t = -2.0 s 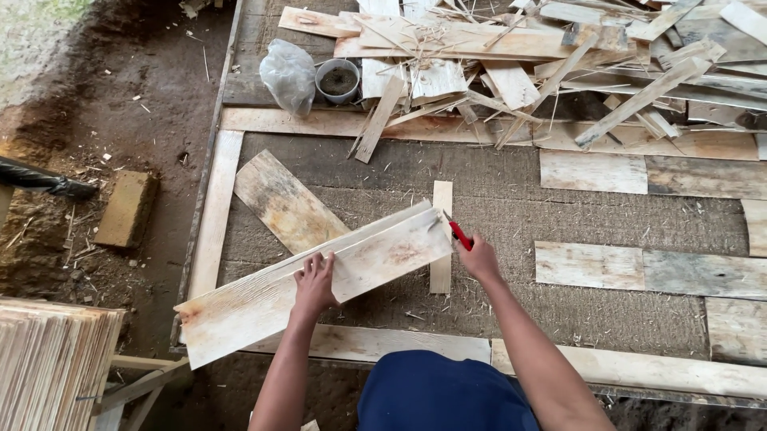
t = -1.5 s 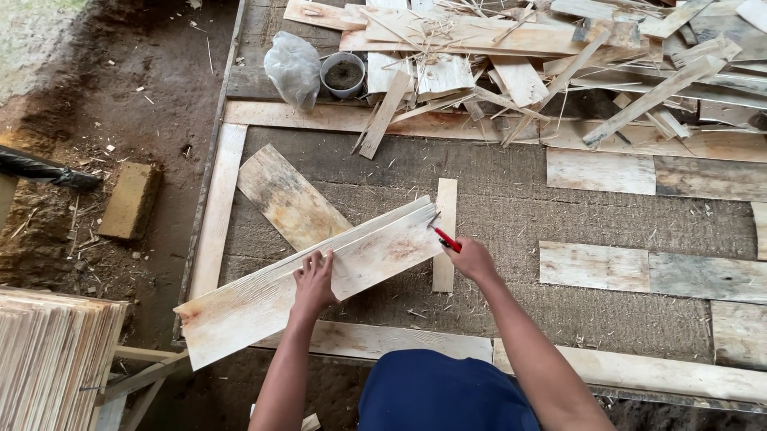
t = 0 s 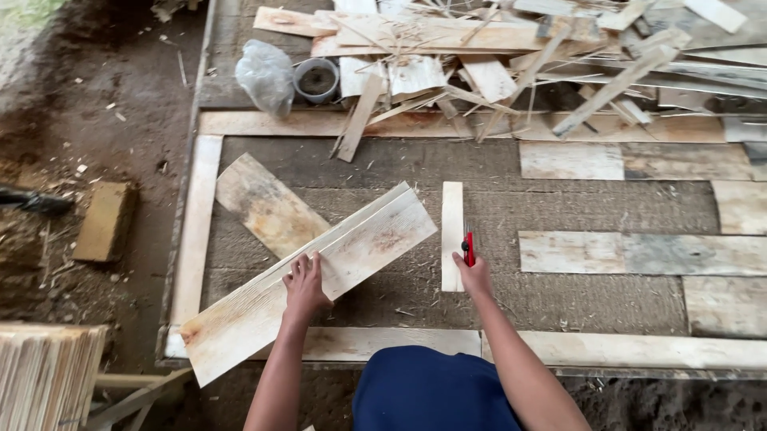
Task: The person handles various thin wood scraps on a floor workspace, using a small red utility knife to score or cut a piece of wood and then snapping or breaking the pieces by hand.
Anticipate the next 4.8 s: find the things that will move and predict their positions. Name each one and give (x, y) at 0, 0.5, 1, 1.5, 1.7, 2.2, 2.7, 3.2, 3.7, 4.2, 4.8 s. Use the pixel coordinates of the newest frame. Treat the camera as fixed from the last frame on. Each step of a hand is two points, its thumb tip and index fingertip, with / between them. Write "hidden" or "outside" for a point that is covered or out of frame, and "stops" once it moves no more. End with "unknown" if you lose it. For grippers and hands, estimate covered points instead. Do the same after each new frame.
wide pale split wood sheet: (309, 283) (340, 295) (338, 285) (349, 283) (348, 281) (333, 255) (407, 192) (455, 204) (462, 208) (437, 185) (444, 200)
red utility knife: (469, 248) (497, 280) (513, 293) (500, 286) (493, 283) (491, 277) (468, 264) (468, 262) (483, 260) (475, 280) (494, 284)
short narrow wood strip: (452, 236) (481, 268) (501, 283) (490, 277) (483, 277) (476, 269) (485, 277) (485, 277) (485, 277) (485, 268) (511, 263)
left hand: (330, 307)/(315, 254) (365, 316)/(355, 262) (366, 304)/(363, 270) (353, 312)/(358, 280) (350, 313)/(350, 284) (313, 247)/(317, 242) (355, 212)/(354, 205) (378, 231)/(368, 221) (357, 261)/(359, 267) (340, 260)/(344, 266) (347, 252)/(348, 259)
right hand: (450, 253)/(461, 262) (478, 283)/(486, 297) (494, 296)/(498, 310) (483, 293)/(490, 305) (476, 294)/(485, 298) (469, 288)/(478, 288) (437, 272)/(456, 280) (435, 265)/(452, 274) (454, 254)/(467, 271) (448, 294)/(481, 284) (459, 293)/(488, 289)

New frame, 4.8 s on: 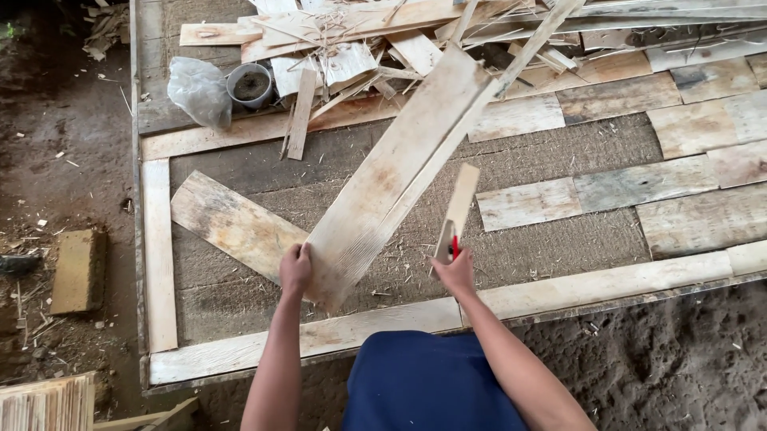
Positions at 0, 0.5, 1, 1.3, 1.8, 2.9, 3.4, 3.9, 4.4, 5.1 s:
wide pale split wood sheet: (395, 177) (405, 202) (396, 200) stops
red utility knife: (455, 247) (473, 249) (426, 233) (412, 229) (385, 242) (387, 237) (389, 236) stops
short narrow wood strip: (455, 219) (474, 215) (402, 193) (378, 197) (343, 220) (340, 218) (341, 216) (343, 215) stops
left hand: (310, 246)/(314, 253) (312, 227)/(312, 230) (298, 214)/(299, 210) (320, 242)/(314, 226) (344, 242)/(337, 221) (360, 246)/(349, 221) (362, 245)/(351, 219) stops
right hand: (422, 262)/(451, 254) (447, 255)/(469, 250) (401, 250)/(421, 231) (399, 242)/(409, 229) (374, 258)/(380, 254) (377, 255)/(383, 250) (378, 252)/(385, 248) stops

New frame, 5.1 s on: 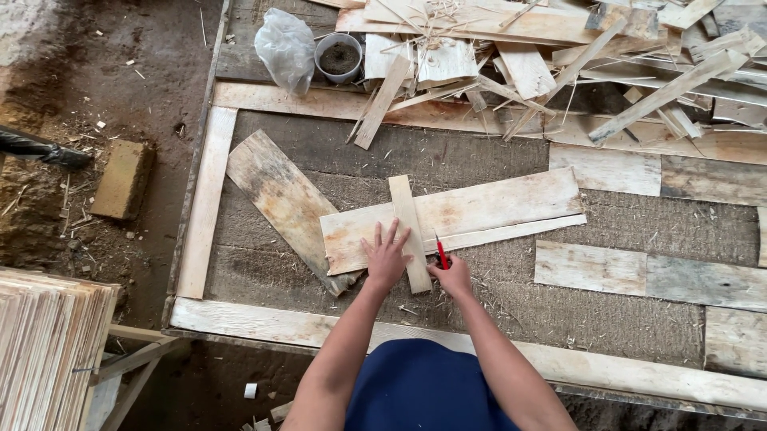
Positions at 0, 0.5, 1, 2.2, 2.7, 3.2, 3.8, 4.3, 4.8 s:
red utility knife: (441, 254) (441, 254) (439, 257) (418, 211) (425, 246) (432, 274) (429, 218) (418, 206) (421, 223)
right hand: (427, 268)/(433, 264) (426, 269)/(433, 265) (425, 272)/(435, 265) (408, 222)/(419, 228) (417, 256)/(427, 263) (423, 285)/(431, 294) (422, 226)/(432, 232) (408, 216)/(419, 221) (412, 232)/(423, 237)

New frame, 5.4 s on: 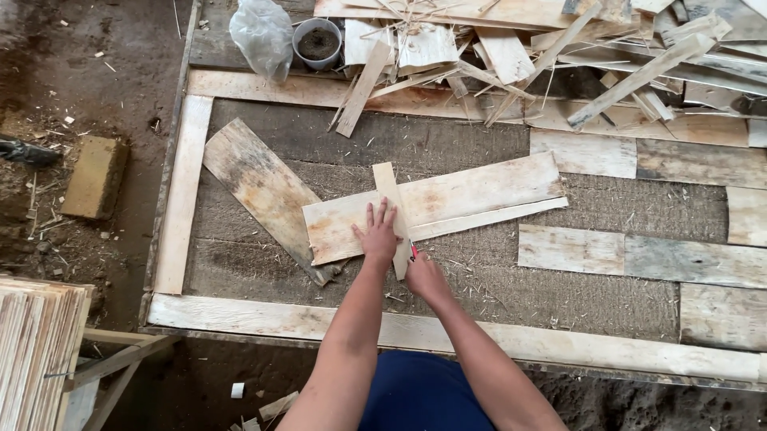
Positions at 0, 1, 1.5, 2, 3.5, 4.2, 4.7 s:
red utility knife: (413, 253) (403, 186) (398, 185) (405, 215) (430, 246) (401, 259) (441, 279)
short narrow wood strip: (393, 221) (393, 216) (393, 215) (395, 217) (400, 221) (346, 291) (328, 313)
left hand: (402, 240)/(395, 207) (401, 241)/(396, 210) (403, 241)/(396, 207) (400, 232)/(397, 209) (382, 223)/(376, 203) (377, 195)/(378, 178) (388, 219)/(379, 190)
right hand: (408, 260)/(419, 266) (400, 201)/(410, 207) (395, 204)/(406, 209) (401, 228)/(412, 233) (410, 270)/(427, 256) (388, 273)/(393, 264) (438, 294)/(439, 278)

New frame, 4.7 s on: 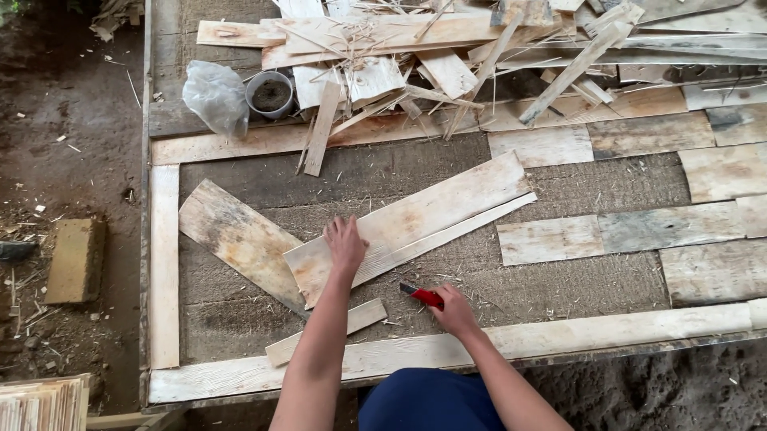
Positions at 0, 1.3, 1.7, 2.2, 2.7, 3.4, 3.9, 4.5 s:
wide pale split wood sheet: (412, 227) (487, 261) (488, 261) (467, 254) (469, 244) (463, 231) (457, 230) (425, 215)
red utility knife: (424, 296) (455, 313) stops
left hand: (367, 244)/(353, 218) (432, 237)/(417, 256) (435, 240)/(423, 260) (420, 230)/(414, 246) (418, 222)/(415, 241) (405, 216)/(411, 243) (396, 225)/(421, 243) (465, 242)/(461, 260)
right hand: (429, 308)/(427, 292) (463, 227)/(472, 239) (467, 221)/(473, 236) (465, 243)/(475, 251) (468, 249)/(478, 261) (473, 244)/(469, 232) (471, 280)/(454, 245) (456, 273)/(460, 231)

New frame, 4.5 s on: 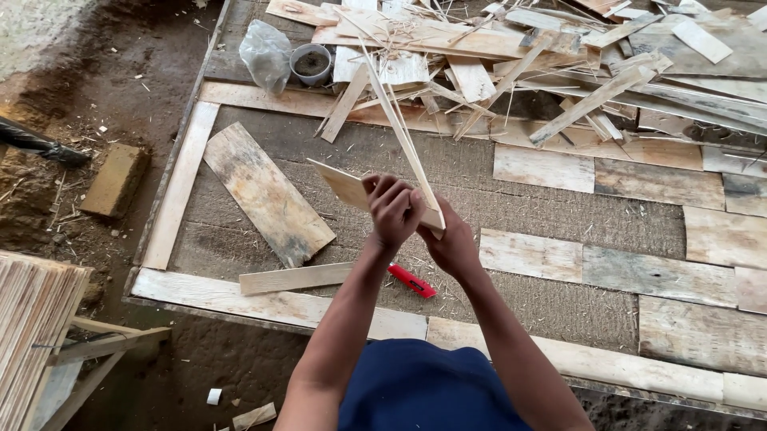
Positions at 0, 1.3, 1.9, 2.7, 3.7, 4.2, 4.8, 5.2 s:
wide pale split wood sheet: (401, 174) (387, 169) (482, 179) (466, 192) (425, 213) (416, 213) stops
red utility knife: (411, 280) (411, 280) (411, 280) (411, 280) (411, 280) (411, 280) (401, 264) (394, 220)
left hand: (419, 187)/(415, 208) (388, 202)/(384, 178) (363, 185)/(353, 183) (357, 191)/(349, 172) (365, 211)/(366, 200) stops
right hand: (411, 226)/(427, 193) (422, 255)/(422, 209) (446, 210)/(463, 203) (456, 217)/(468, 208) (432, 233)/(443, 236) (418, 247)/(427, 249) (398, 276)/(406, 270) (389, 226)/(394, 235)

